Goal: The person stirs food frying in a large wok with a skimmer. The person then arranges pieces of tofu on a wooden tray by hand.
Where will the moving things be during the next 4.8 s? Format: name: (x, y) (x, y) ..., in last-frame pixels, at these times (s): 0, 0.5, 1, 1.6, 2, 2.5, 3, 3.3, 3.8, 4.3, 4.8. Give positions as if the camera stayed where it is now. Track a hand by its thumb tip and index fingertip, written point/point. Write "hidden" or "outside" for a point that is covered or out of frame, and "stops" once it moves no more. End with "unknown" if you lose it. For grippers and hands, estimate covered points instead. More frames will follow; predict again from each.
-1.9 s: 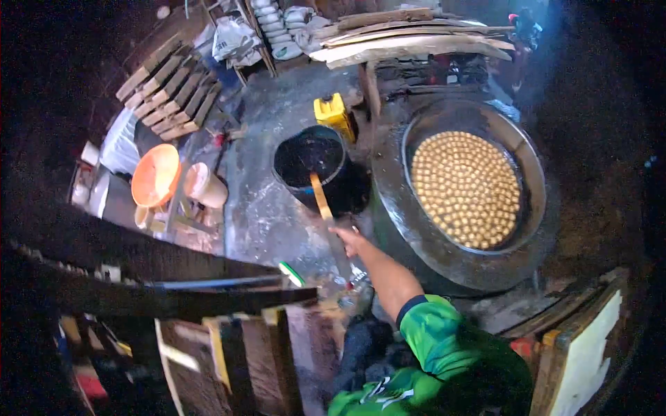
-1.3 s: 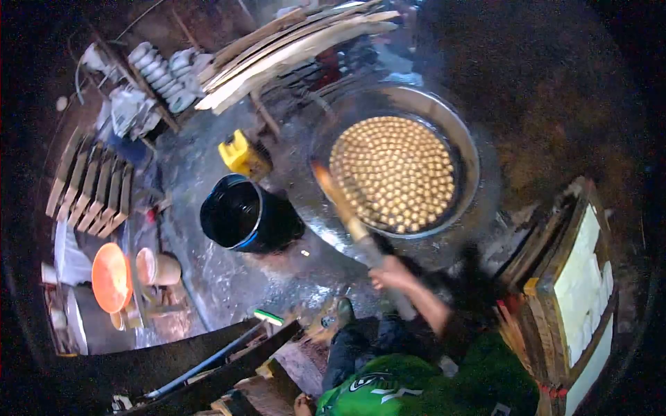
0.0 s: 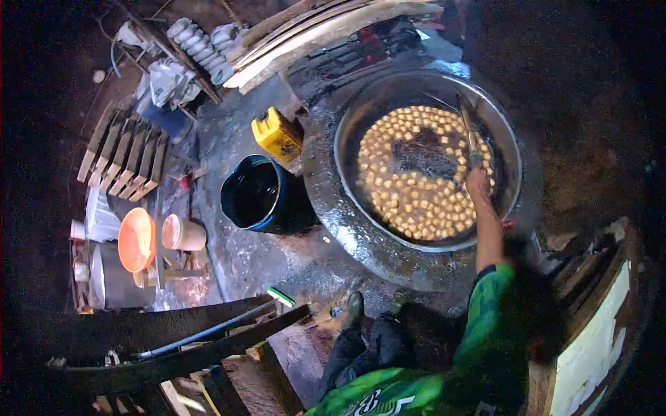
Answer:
long-handled wire skimmer: (470, 135) (461, 164) (479, 170) (485, 183) (484, 188) (442, 218) (464, 176) (440, 167) (426, 178) (487, 181) (477, 210)
left hand: (306, 389)/(303, 388) (312, 379)/(307, 377) (307, 387)/(302, 385) (303, 374)/(302, 370) (308, 370)/(310, 370) (294, 355)/(299, 358) (297, 366)/(300, 369) (300, 365)/(304, 369) (305, 369)/(310, 373) (309, 387)/(313, 386) (316, 390)/(321, 393)
right hand: (476, 172)/(480, 165) (488, 221)/(490, 203) (485, 210)/(487, 206) (497, 244)/(503, 229) (485, 228)/(490, 227) (473, 295)/(478, 288) (459, 200)/(466, 192) (449, 193)/(455, 183) (441, 224)/(444, 204) (501, 212)/(508, 204) (491, 249)/(495, 241)

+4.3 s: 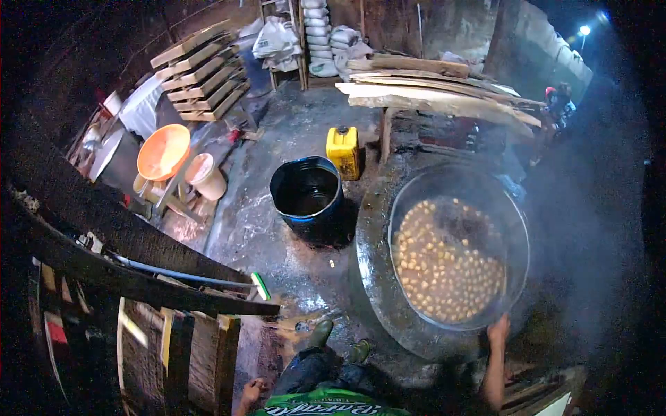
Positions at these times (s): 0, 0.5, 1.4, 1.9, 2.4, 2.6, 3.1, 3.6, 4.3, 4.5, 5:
long-handled wire skimmer: (502, 286) (483, 302) (506, 297) (440, 300) (452, 260) (474, 253) (469, 256) (510, 241) (510, 259) (503, 278) (469, 297)
left hand: (261, 378)/(264, 379) (267, 384)/(269, 389) (259, 387)/(261, 391) (264, 386)/(265, 386) (259, 396)/(259, 394) (262, 397)/(263, 398) (257, 374)/(260, 379) (248, 382)/(248, 379) (256, 380)/(257, 383) (249, 392)/(253, 396) (263, 377)/(267, 379)
right hand: (495, 314)/(503, 311) (472, 339)/(478, 335) (508, 335)/(509, 340) (439, 329)/(439, 335) (437, 284)/(434, 288) (453, 287)/(455, 289) (472, 313)/(478, 308) (487, 274)/(493, 275) (502, 302)/(507, 295) (484, 306)/(487, 304) (459, 363)/(458, 359)

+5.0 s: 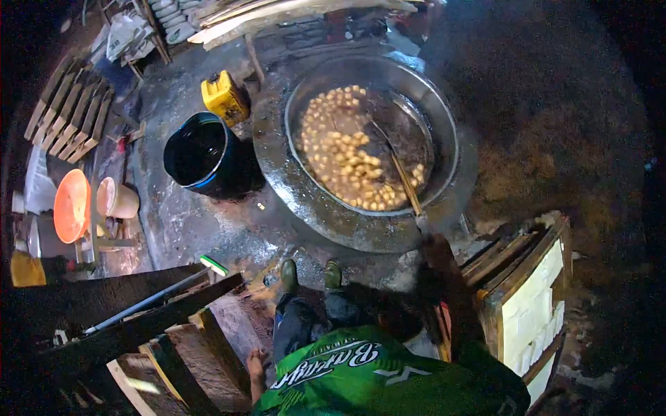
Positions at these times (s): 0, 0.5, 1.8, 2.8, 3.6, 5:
long-handled wire skimmer: (401, 175) (451, 158) (391, 152) (409, 132) (350, 163) (367, 164)
left hand: (260, 349)/(264, 349) (264, 363)/(269, 368) (266, 367)/(269, 367) (263, 353)/(267, 355) (260, 353)/(262, 354) (253, 350)/(258, 350)
right hand: (424, 245)/(422, 241) (451, 195)/(453, 197) (380, 181)/(381, 186) (416, 187)/(417, 181) (353, 206)/(353, 207) (372, 202)/(363, 209)

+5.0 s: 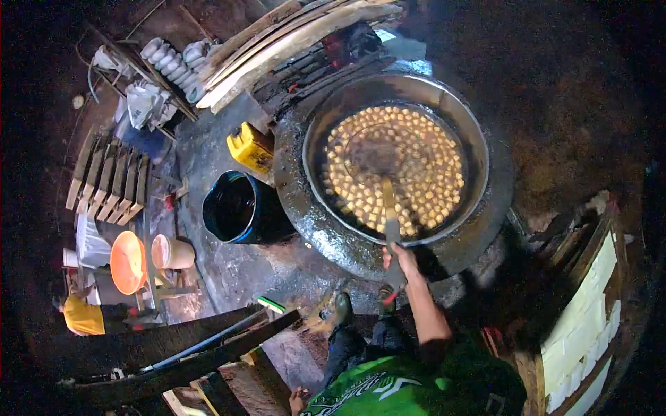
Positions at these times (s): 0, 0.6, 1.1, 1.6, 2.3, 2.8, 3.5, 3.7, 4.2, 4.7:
long-handled wire skimmer: (388, 196) (415, 212) (427, 258) (418, 283) (419, 273) (241, 226) (247, 251) stops
left hand: (297, 384)/(303, 383) (305, 380)/(307, 381) (282, 346)/(287, 345) (288, 364)/(292, 363) (284, 359)/(290, 360) (272, 376)/(279, 379) (284, 377)/(290, 376) (276, 355)/(282, 357) (433, 386)/(431, 381) (601, 363)/(601, 358)
right hand: (393, 240)/(385, 248) (413, 275)/(413, 274) (448, 361)/(461, 345) (424, 378)/(442, 368) (414, 373)/(427, 366) (262, 299)/(265, 300) (287, 295)/(293, 290) (381, 343)/(379, 341) outside (604, 360)/(609, 351)

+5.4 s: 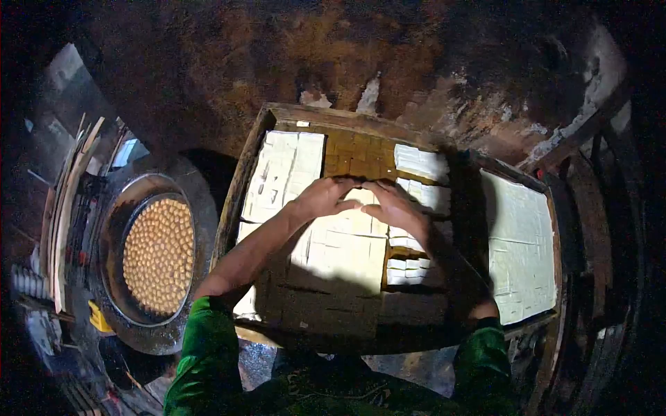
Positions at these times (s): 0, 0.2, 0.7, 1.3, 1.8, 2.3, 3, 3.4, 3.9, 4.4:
bunch of white tofu pieces: (358, 194) (355, 194) (357, 198) (357, 202) (361, 208) (358, 218) (356, 214) (359, 225) (353, 235) (355, 244)
left hand: (360, 203)/(359, 185) (351, 192)/(348, 179) (359, 196)/(352, 188) (358, 213)/(346, 195) (361, 196)/(356, 192) (357, 220)/(358, 213) (360, 221)/(348, 204) (357, 223)/(350, 214) (359, 244)/(353, 214) (354, 263)/(349, 224)
right hand: (365, 207)/(367, 184) (360, 194)/(363, 179) (363, 207)/(364, 191) (360, 213)/(368, 196) (361, 216)/(362, 202) (357, 228)/(365, 206) (355, 228)/(362, 205) (353, 237)/(361, 224) (349, 257)/(359, 221) (356, 264)/(360, 220)

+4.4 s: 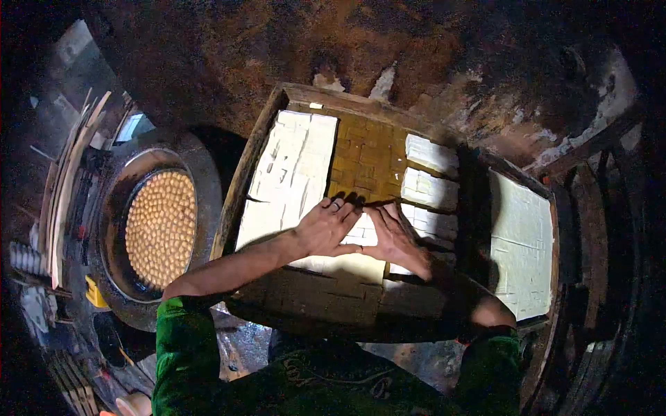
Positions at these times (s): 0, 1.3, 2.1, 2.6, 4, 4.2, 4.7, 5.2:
bunch of white tofu pieces: (361, 230) (377, 139) (388, 140) (366, 136) stops
left hand: (359, 249)/(357, 209) (371, 154)/(370, 125) (380, 155)/(377, 129) (354, 154)/(351, 119) (363, 155)/(364, 121) (370, 149)/(367, 112) (351, 232)/(351, 218) (352, 236)/(351, 223)
right hand: (361, 250)/(369, 207) (376, 154)/(381, 125) (394, 158)/(392, 135) (375, 158)/(376, 115) (368, 156)/(376, 120) (371, 158)/(380, 122) (365, 240)/(369, 225) (371, 241)/(365, 227)

